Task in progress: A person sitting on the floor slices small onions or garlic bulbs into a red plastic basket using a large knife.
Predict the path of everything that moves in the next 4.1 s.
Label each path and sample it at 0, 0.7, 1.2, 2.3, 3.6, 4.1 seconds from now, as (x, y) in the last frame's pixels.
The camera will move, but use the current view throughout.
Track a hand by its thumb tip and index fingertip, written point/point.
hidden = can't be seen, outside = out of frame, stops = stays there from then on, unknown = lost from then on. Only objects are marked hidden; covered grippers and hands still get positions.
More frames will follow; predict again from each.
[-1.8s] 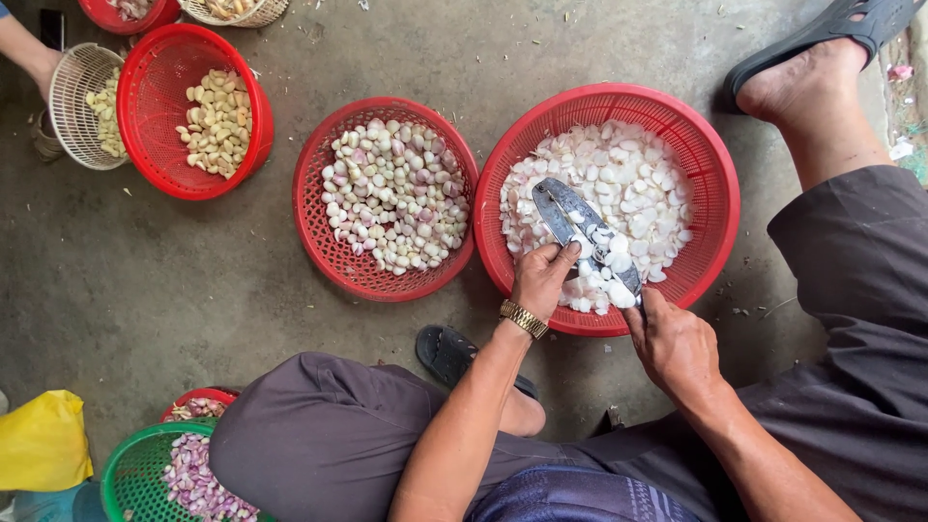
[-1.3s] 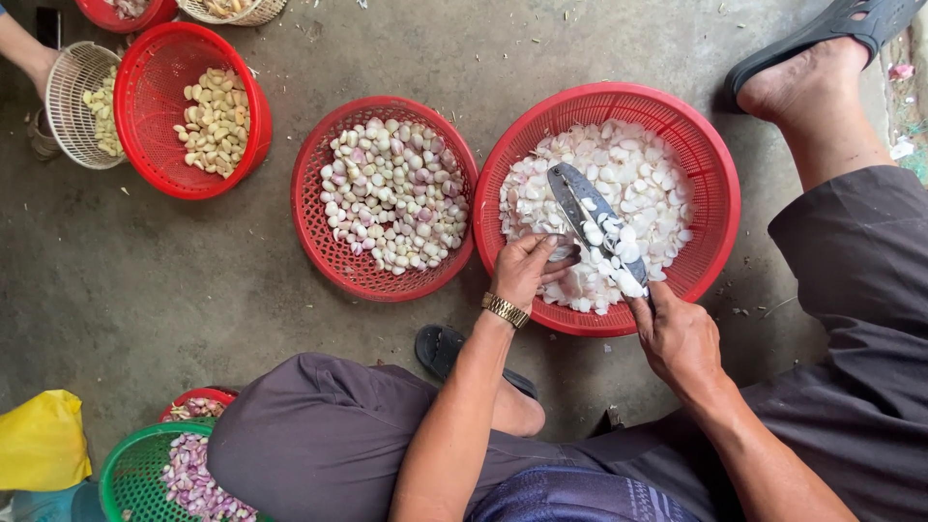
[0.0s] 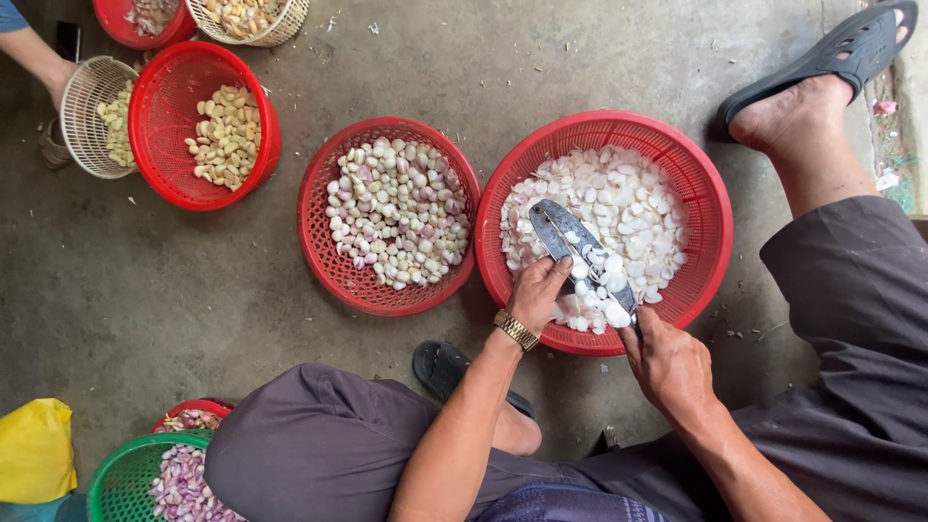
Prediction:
large slotted slicing knife: (583, 255) (607, 243) (579, 266) (626, 229) (589, 252) (591, 242)
left hand: (566, 257)/(569, 277) (562, 257)/(564, 261) (553, 250)/(571, 235) (545, 279)/(541, 263) (589, 252)/(562, 226) (562, 278)/(565, 260)
right hand: (627, 330)/(639, 327) (640, 317)/(650, 318) (632, 343)/(646, 328) (647, 312)/(655, 319) (632, 316)/(645, 295) (628, 314)/(642, 290)

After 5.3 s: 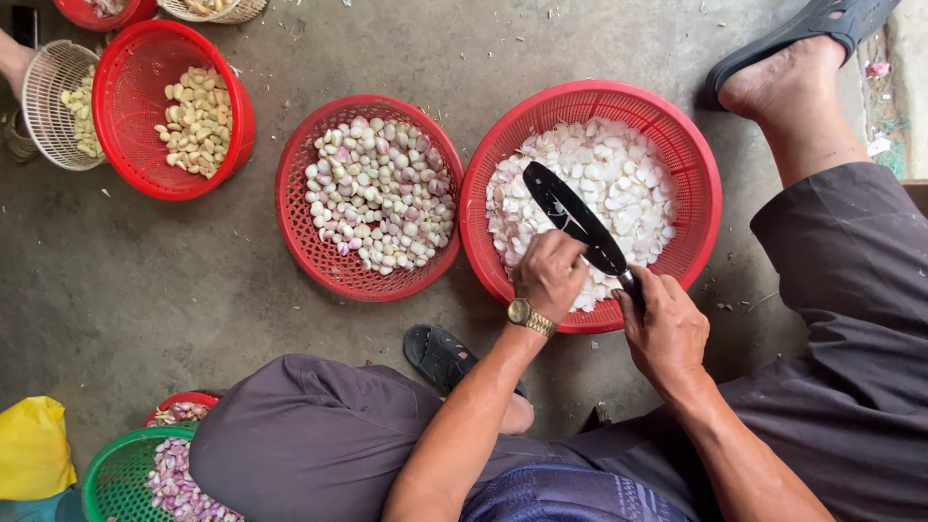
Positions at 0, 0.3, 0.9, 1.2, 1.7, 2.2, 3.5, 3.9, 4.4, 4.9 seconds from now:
large slotted slicing knife: (577, 220) (573, 223) (573, 225) (598, 217) (594, 221) (589, 229) (580, 218) (581, 217) (571, 218) (587, 214)
left hand: (574, 258)/(576, 256) (561, 231)/(547, 215) (545, 235)/(538, 221) (545, 236)/(530, 260) (419, 247)/(402, 214) (249, 471)/(265, 438) (339, 246)/(342, 223) (350, 172)/(334, 165) (374, 167)/(363, 161) (493, 207)/(494, 200)
right hand: (616, 293)/(632, 271) (617, 296)/(630, 272) (614, 298)/(629, 276) (635, 296)/(650, 272) (633, 297)/(648, 276) (627, 303)/(640, 283) (617, 294)/(632, 274) (617, 293)/(634, 274) (603, 291)/(616, 273) (611, 287)/(623, 289)

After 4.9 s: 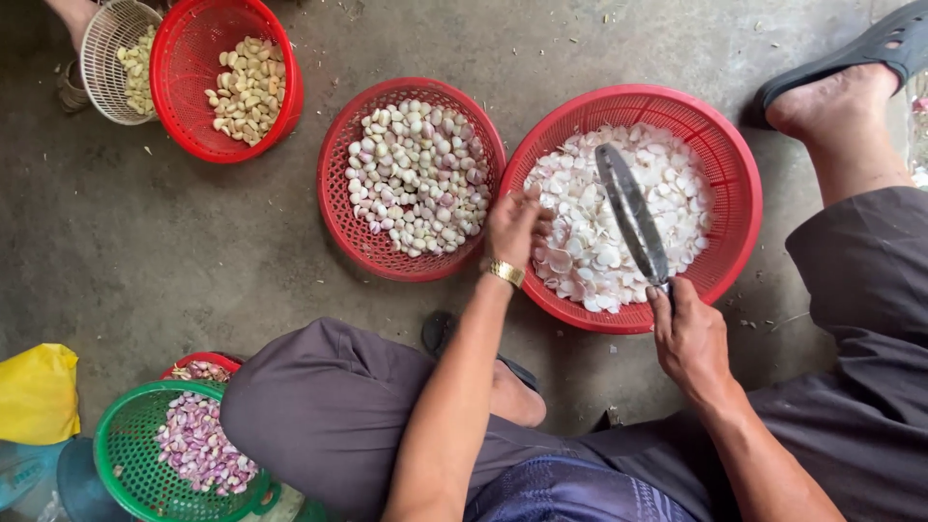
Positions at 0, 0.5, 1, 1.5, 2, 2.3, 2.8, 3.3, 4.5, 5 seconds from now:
large slotted slicing knife: (634, 218) (596, 249) (610, 229) (596, 261) (601, 243) (606, 252) (626, 238) (624, 238) (611, 227) (610, 244)
peeled shallot: (532, 204) (569, 255) (588, 248) (578, 254) (583, 259) (583, 255) hidden hidden hidden hidden
peeled shallot: hidden hidden hidden hidden hidden hidden hidden (443, 197) (599, 253) (593, 251)
left hand: (537, 203)/(537, 197) (559, 227)/(570, 239) (573, 230)/(590, 241) (587, 223)/(583, 229) (571, 229)/(583, 234) (581, 229)/(581, 241) (448, 220)/(446, 206) (453, 194)/(449, 194) (597, 236)/(603, 249) (593, 227)/(592, 254)
right hand: (652, 292)/(662, 295) (630, 313)/(645, 302) (639, 296)/(653, 292) (632, 328)/(647, 325) (634, 311)/(647, 302) (640, 318)/(652, 308) (653, 311)/(666, 309) (646, 304)/(655, 304) (641, 296)/(654, 287) (640, 311)/(654, 300)

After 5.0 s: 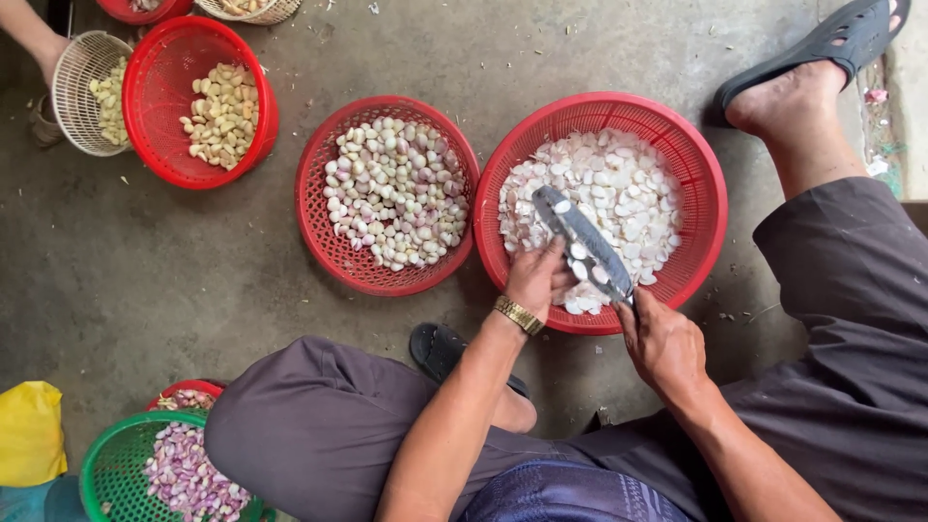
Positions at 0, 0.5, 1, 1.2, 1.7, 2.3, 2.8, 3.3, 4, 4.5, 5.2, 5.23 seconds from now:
large slotted slicing knife: (584, 245) (573, 258) (576, 253) (585, 251) (600, 234) (591, 237) (567, 253) (581, 237) (597, 226) (568, 260) (574, 250) (575, 251)
peeled shallot: hidden hidden hidden hidden hidden (431, 218) (533, 241) (565, 250) (557, 242) (556, 245) stops
left hand: (564, 230)/(567, 256) (551, 235)/(536, 243) (552, 225)/(549, 244) (562, 231)/(554, 256) (427, 250)/(425, 238) (420, 209)/(427, 204) (525, 211)/(537, 230) (565, 241)/(568, 247) (552, 239)/(555, 234) (497, 202)/(542, 203) (554, 222)/(542, 241) (553, 225)/(543, 243)

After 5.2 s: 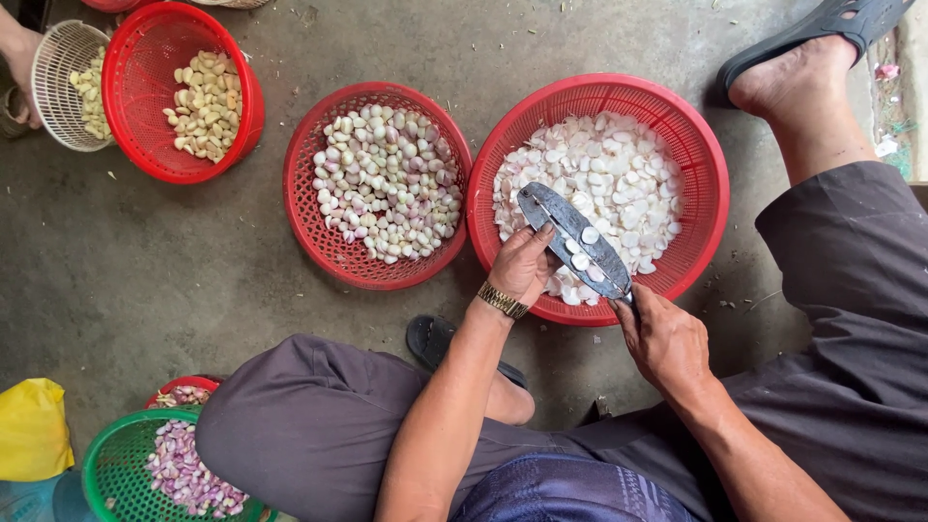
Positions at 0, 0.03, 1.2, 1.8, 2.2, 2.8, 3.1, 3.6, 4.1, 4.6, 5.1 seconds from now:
large slotted slicing knife: (576, 242) (576, 243) (570, 256) (581, 242) (583, 242) (581, 235) (590, 228) (581, 243) (609, 219) stops
peeled shallot: (554, 242) (554, 243) hidden (558, 239) (559, 241) (567, 238) (577, 233) (555, 239) hidden hidden hidden
left hand: (555, 214)/(542, 233) (553, 217)/(544, 236) (530, 208)/(561, 206) (550, 228)/(553, 244) (550, 225)/(550, 252) (568, 230)/(564, 242) (575, 238)/(579, 248) (543, 214)/(548, 235) (558, 243)/(565, 254) (539, 264)/(544, 253) (403, 259)/(394, 260)
right hand: (618, 306)/(630, 295) (618, 305)/(631, 294) (615, 318)/(625, 306) (620, 307)/(634, 293) (621, 307)/(636, 295) (618, 300)/(631, 288) (623, 296)/(637, 286) (619, 308)/(633, 297) (634, 293)/(651, 279) (641, 297)/(661, 283) (635, 295)/(652, 282)

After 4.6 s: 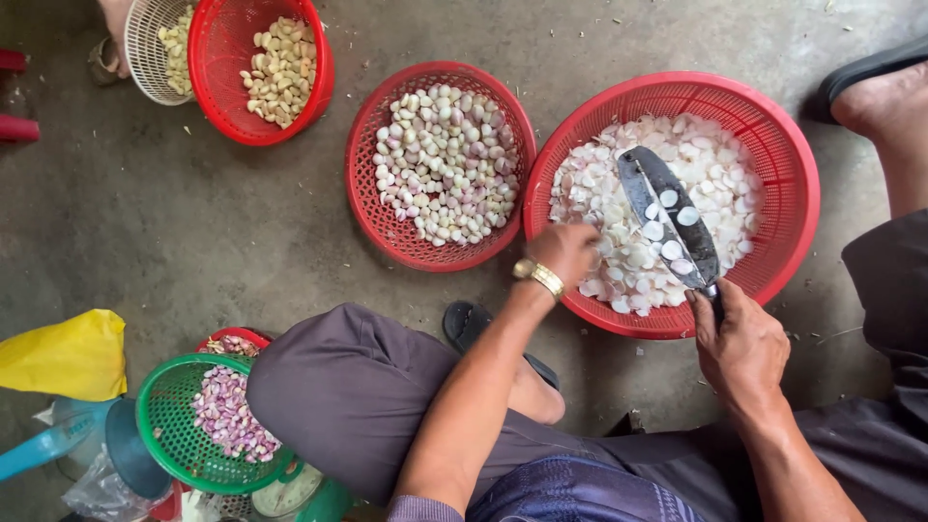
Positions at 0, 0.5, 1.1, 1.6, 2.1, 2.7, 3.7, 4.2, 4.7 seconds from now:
large slotted slicing knife: (670, 219) (674, 215) (636, 231) (627, 238) (628, 239) (626, 237) (636, 240) (628, 232) (651, 214)
peeled shallot: hidden hidden (556, 194) (594, 223) (606, 230) (607, 226) (616, 229) (615, 226) (632, 231)
left hand: (589, 250)/(597, 240) (450, 229)/(442, 229) (547, 179)/(554, 180) (587, 199)/(595, 232) (610, 199)/(601, 225) (608, 200)/(614, 216) (611, 204)/(615, 212) (618, 197)/(613, 228) (624, 221)/(617, 263)
right hand: (696, 298)/(721, 286) (690, 294)/(710, 284) (667, 300)/(684, 292) (664, 306)/(681, 292) (661, 308)/(678, 299) (660, 307)/(675, 300) (667, 312)/(680, 303) (664, 305)/(679, 296) (676, 287)/(698, 276)

